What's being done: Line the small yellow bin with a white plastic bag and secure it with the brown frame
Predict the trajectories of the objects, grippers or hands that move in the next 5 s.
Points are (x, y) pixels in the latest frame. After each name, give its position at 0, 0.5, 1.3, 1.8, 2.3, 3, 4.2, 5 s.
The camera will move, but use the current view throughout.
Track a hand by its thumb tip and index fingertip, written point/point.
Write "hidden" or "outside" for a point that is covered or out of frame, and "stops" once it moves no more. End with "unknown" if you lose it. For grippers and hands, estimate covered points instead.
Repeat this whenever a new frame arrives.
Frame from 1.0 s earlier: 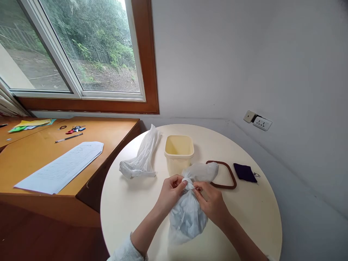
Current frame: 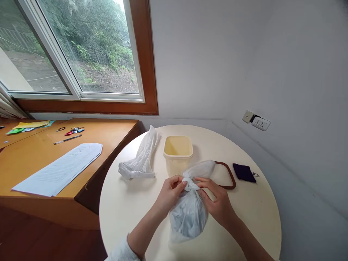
white plastic bag with crumpled paper: (189, 206) (189, 206) (193, 191) (191, 196) (192, 198) (193, 197) (189, 192) (188, 175)
left hand: (189, 180)/(187, 188) (188, 181)/(186, 189) (183, 174)/(183, 182) (188, 177)/(186, 185) (183, 173)/(183, 182) (178, 171)/(177, 182) (173, 168)/(174, 177) (174, 184)/(176, 174)
right hand: (200, 192)/(195, 188) (202, 191)/(198, 195) (201, 184)/(199, 181) (201, 186)/(193, 179) (202, 187)/(202, 182) (213, 181)/(210, 179) (222, 177)/(217, 171) (236, 155)/(232, 152)

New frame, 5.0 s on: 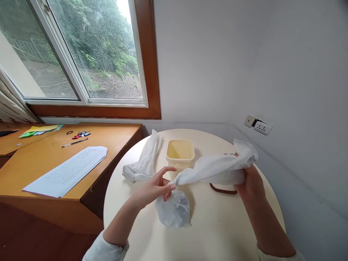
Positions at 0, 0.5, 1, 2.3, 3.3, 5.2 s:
white plastic bag with crumpled paper: (190, 178) (197, 144) (217, 132) (195, 124) (180, 132) (175, 132)
left hand: (177, 185)/(178, 176) (158, 142)/(162, 146) (183, 128)/(189, 129) (193, 132)/(190, 133) (183, 130)/(183, 136) unknown
right hand: (237, 158)/(233, 155) (252, 152)/(248, 146) (280, 142)/(288, 131) unknown

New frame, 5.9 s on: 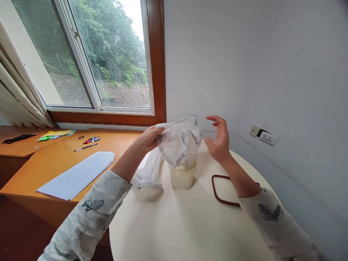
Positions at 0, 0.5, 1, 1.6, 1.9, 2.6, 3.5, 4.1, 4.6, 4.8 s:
white plastic bag with crumpled paper: (179, 144) (175, 152) (179, 181) (186, 170) (182, 174) (181, 173) (177, 175) (176, 173) (172, 169) (173, 168)
right hand: (206, 137)/(207, 118) (216, 167)/(214, 174) (221, 191)/(214, 184) (191, 156)/(191, 142) (190, 147)/(192, 133) unknown

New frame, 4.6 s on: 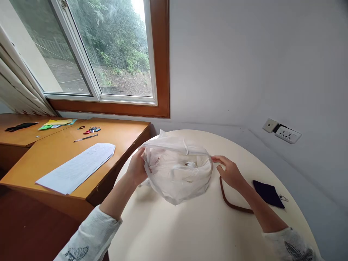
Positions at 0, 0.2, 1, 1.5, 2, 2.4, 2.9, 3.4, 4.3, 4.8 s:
white plastic bag with crumpled paper: (177, 170) (178, 170) (172, 170) (170, 170) (170, 169) (170, 170) (171, 169) (185, 177) (189, 182) (193, 187)
small yellow bin: (188, 162) (188, 162) (188, 162) (188, 162) (188, 162) (188, 162) (188, 162) (188, 162) (192, 169) (197, 172)
left hand: (149, 147)/(158, 149) (149, 145)/(156, 150) (137, 147)/(148, 151) (133, 145)/(149, 150) (131, 146)/(140, 149) (130, 146)/(141, 149) (143, 153)/(144, 149) (177, 157)/(180, 160) (179, 154)/(180, 148) (178, 156)/(183, 158)
right hand: (220, 166)/(212, 159) (222, 161)/(216, 155) (197, 176)/(192, 172) (198, 176)/(192, 172) (198, 176)/(192, 172) (198, 176)/(192, 172) (199, 176)/(193, 169) (202, 148)/(195, 148) unknown

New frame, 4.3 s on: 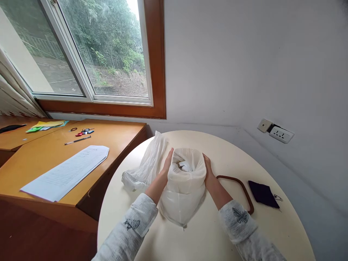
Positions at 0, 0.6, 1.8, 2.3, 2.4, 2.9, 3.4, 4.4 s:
white plastic bag with crumpled paper: (184, 186) (188, 190) (190, 190) (188, 193) (188, 194) (184, 203) (184, 203) (193, 224)
small yellow bin: (186, 173) (193, 175) (193, 175) (196, 175) (193, 177) (184, 191) (186, 190) (188, 197)
left hand: (174, 157)/(176, 150) (173, 158)/(178, 160) (172, 153)/(172, 155) (187, 155)/(190, 150) (184, 159)/(185, 158) (172, 165)/(164, 175) (166, 160)/(158, 169) (187, 211)/(179, 211)

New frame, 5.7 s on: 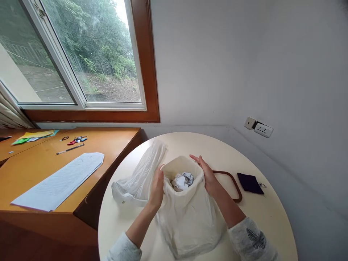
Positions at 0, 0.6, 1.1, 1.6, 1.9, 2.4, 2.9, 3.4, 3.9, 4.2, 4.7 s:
white plastic bag with crumpled paper: (188, 205) (189, 205) (188, 204) (187, 209) (184, 209) (184, 210) (182, 209) (186, 201) (182, 200) stops
brown square frame: (226, 186) (226, 186) (226, 186) (226, 186) (226, 186) (226, 186) (225, 186) (215, 159) (202, 146) (197, 144) (188, 149)
left hand: (162, 170)/(168, 166) (178, 206)/(175, 218) (167, 206)/(163, 207) (175, 202)/(169, 175) (170, 222)/(167, 197) (164, 216)/(156, 186) (171, 198)/(167, 189) (181, 193)/(172, 181) (162, 164)/(163, 160) (178, 152)/(178, 152) (179, 151)/(176, 155)
right hand: (202, 155)/(191, 155) (197, 161)/(203, 169) (200, 152)/(200, 156) (189, 197)/(194, 172) (191, 209)/(187, 190) (205, 194)/(199, 179) (226, 199)/(222, 198) (221, 178)/(218, 173) (205, 155)/(204, 153) (199, 151)/(198, 150) (190, 155)/(195, 158)

